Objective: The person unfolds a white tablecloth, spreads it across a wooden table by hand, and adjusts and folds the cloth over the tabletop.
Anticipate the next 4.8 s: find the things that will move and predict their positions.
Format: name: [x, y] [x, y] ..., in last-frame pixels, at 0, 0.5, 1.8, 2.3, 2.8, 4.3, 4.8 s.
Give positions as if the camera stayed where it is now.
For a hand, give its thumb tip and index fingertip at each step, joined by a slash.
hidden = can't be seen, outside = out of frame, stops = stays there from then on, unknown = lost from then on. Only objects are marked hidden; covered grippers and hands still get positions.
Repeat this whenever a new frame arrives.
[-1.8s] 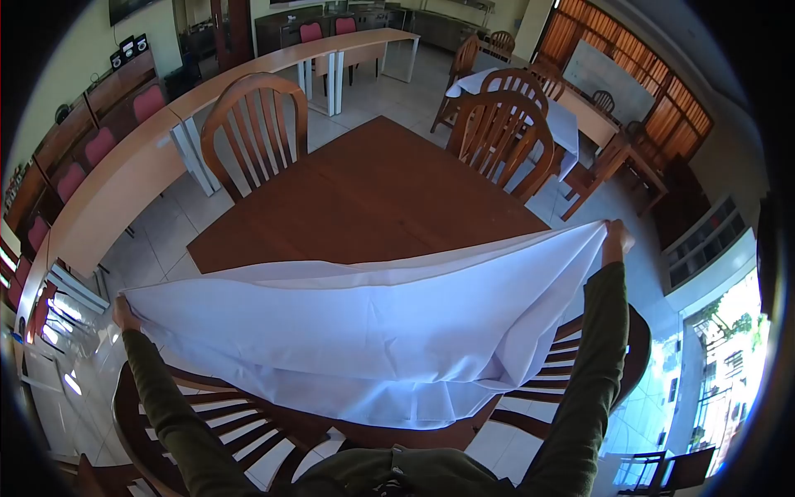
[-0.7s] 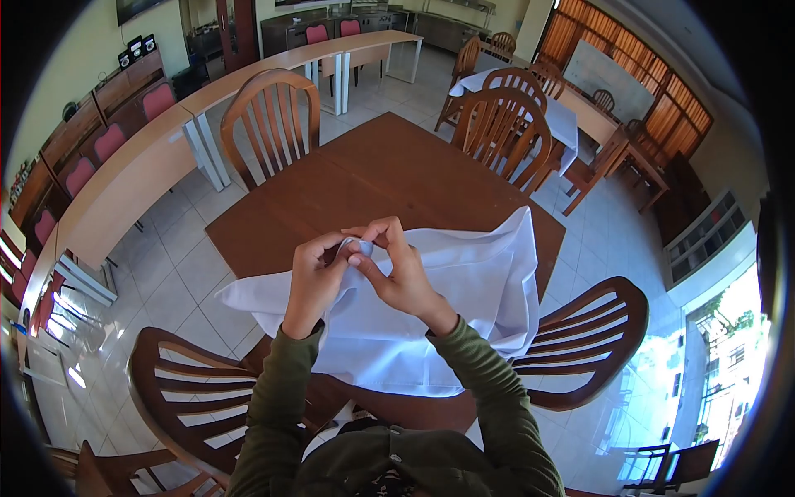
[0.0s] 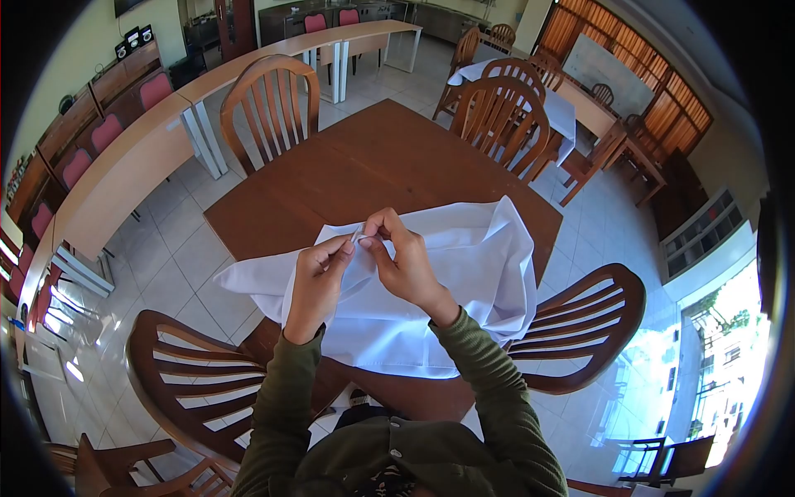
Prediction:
white tablecloth: [391, 313] [391, 302] [402, 280] [406, 275] [485, 284] [505, 315] [455, 293]
left hand: [353, 246]/[360, 240] [322, 258]/[315, 230] [352, 283]/[345, 264] [359, 296]/[352, 297] [403, 311]/[401, 310] [314, 245]/[314, 244] [409, 207]/[396, 212]
right hand: [369, 240]/[374, 234] [386, 189]/[387, 186] [474, 9]/[484, 5] outside unknown

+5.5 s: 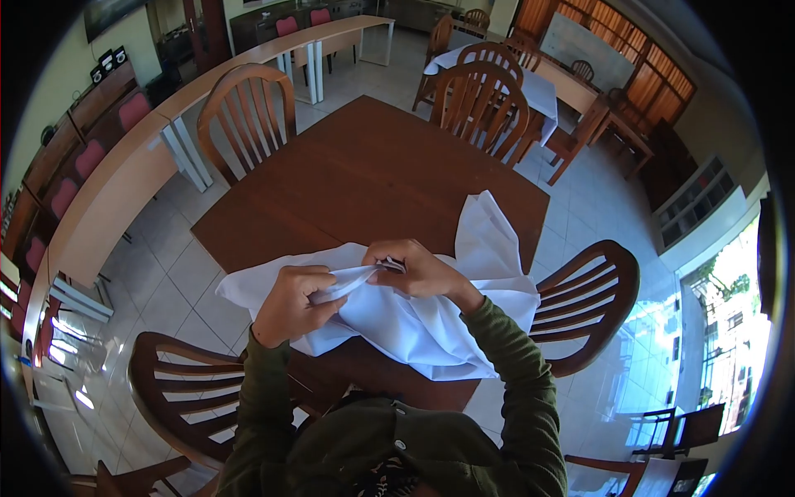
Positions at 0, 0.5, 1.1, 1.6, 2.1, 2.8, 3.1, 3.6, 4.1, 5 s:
white tablecloth: [404, 317] [423, 310] [414, 251] [427, 243] [426, 265] [389, 245] [372, 232] [374, 294] [380, 291] [380, 284]
left hand: [342, 299]/[334, 293] [354, 294]/[356, 278] [280, 268]/[271, 255] [214, 261]/[206, 254] [242, 257]/[238, 248] [200, 209]/[201, 200] [144, 198]/[148, 189] [224, 252]/[225, 252] [217, 245]/[218, 245] [216, 242]/[217, 241]
right hand: [374, 282]/[372, 274] [444, 227]/[445, 227] [519, 49]/[517, 44] [665, 25]/[665, 20] [615, 157]/[616, 157] [604, 191]/[606, 198] [603, 191]/[601, 189] [502, 254]/[507, 251] [522, 253]/[523, 253] [529, 238]/[528, 242]

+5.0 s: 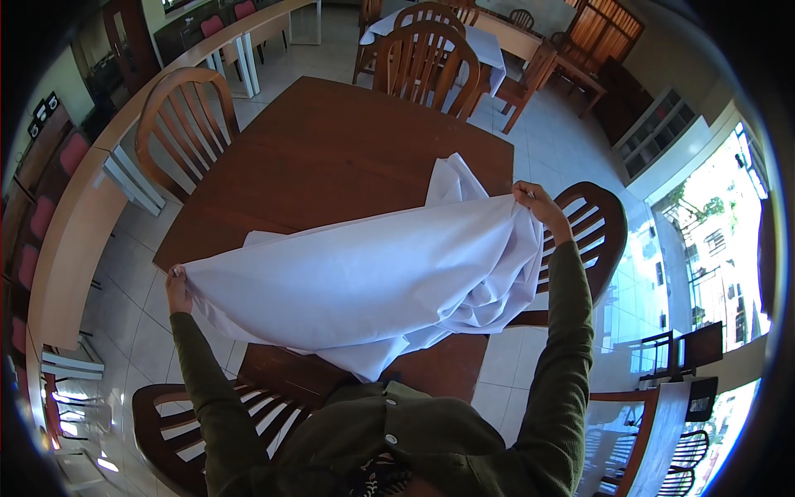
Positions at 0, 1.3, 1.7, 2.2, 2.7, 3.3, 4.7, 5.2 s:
white tablecloth: [366, 273] [418, 255] [423, 263] [404, 290] [385, 347] [353, 354] [335, 172] [348, 208]
left hand: [181, 270]/[181, 267] [379, 280]/[370, 272] [385, 292]/[371, 274] [435, 381]/[440, 367] outside outside [36, 185]/[29, 177] [44, 197]/[40, 188]
right hand: [513, 194]/[513, 198] [392, 283]/[402, 278] [399, 298]/[399, 281] [427, 316]/[418, 313] [345, 273]/[335, 252] [418, 233]/[424, 225] [584, 11]/[588, 4] [632, 82]/[628, 89]

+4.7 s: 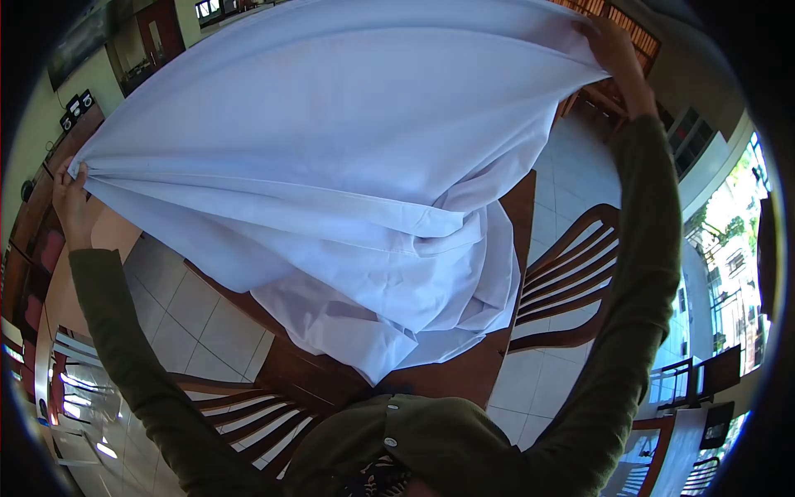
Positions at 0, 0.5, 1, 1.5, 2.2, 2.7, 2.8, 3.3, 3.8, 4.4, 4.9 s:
white tablecloth: [360, 180] [369, 210] [352, 249] [370, 62] [378, 74] [391, 160] [393, 207] [442, 39] [410, 143] [396, 232] [399, 234]
left hand: [82, 165]/[75, 157] [87, 179]/[84, 170] [122, 241]/[121, 226] unknown
right hand: [580, 30]/[584, 23] [625, 93]/[622, 100] [592, 101]/[581, 99] unknown

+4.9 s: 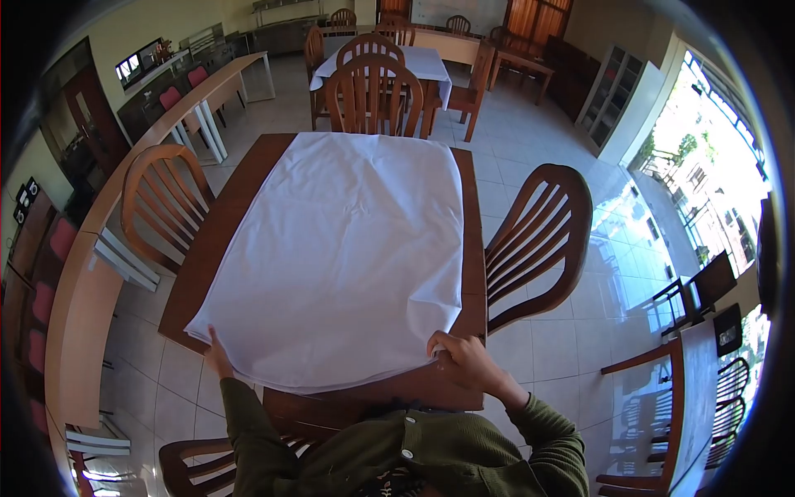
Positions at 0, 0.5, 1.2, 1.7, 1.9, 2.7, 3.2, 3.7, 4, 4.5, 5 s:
white tablecloth: [345, 255] [355, 220] [366, 129] [364, 211] [355, 232] [327, 263] [321, 272] [322, 270] [323, 268] [309, 250] [309, 250]
left hand: [211, 328]/[213, 346] [183, 275]/[186, 275] [177, 184]/[183, 179] [219, 274]/[221, 273] [195, 294]/[198, 292] [215, 353]/[218, 356] [207, 379]/[212, 379] [227, 378]/[232, 376] [238, 380]/[241, 382] [425, 336]/[415, 329] [652, 290]/[657, 283]
right hand: [446, 355]/[436, 352] [473, 195]/[469, 200] [554, 96]/[544, 84] [528, 225]/[518, 219] [501, 292]/[491, 288] [422, 395]/[423, 391] [412, 421]/[413, 420] [402, 425]/[404, 423] [404, 426]/[407, 425] [501, 391]/[494, 391] [613, 312]/[609, 310]

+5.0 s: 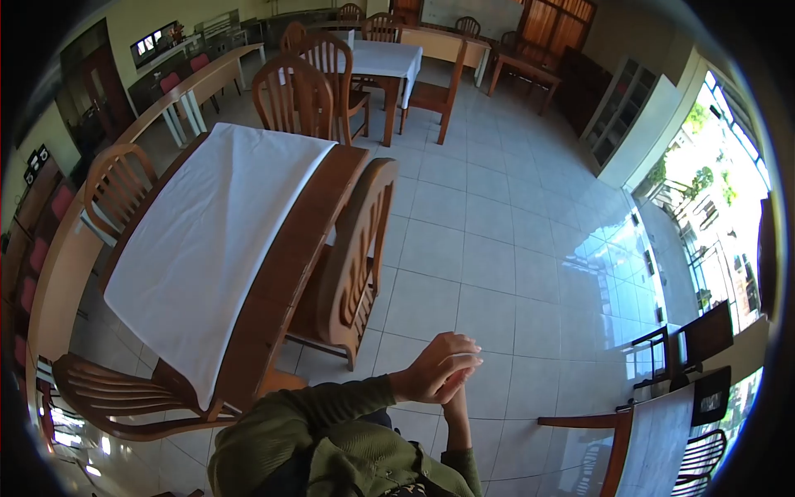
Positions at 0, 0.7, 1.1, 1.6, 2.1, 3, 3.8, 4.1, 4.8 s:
white tablecloth: [214, 242] [214, 242] [214, 242] [214, 242] [216, 240] [227, 233] [235, 245] [235, 240] [239, 240]
left hand: [467, 370]/[475, 361] [490, 167]/[485, 158] [434, 142]/[425, 140] [354, 155]/[350, 160] [315, 158]/[308, 154] [302, 137]/[285, 134] [314, 149]/[310, 152] [292, 138]/[293, 140] [305, 118]/[308, 124]
right hand: [434, 374]/[431, 368] [520, 229]/[514, 234] [476, 154]/[473, 159] [393, 133]/[394, 138] [328, 142]/[329, 143] [346, 123]/[343, 126] [357, 142]/[356, 146] [353, 134]/[350, 138] [324, 143]/[320, 141]

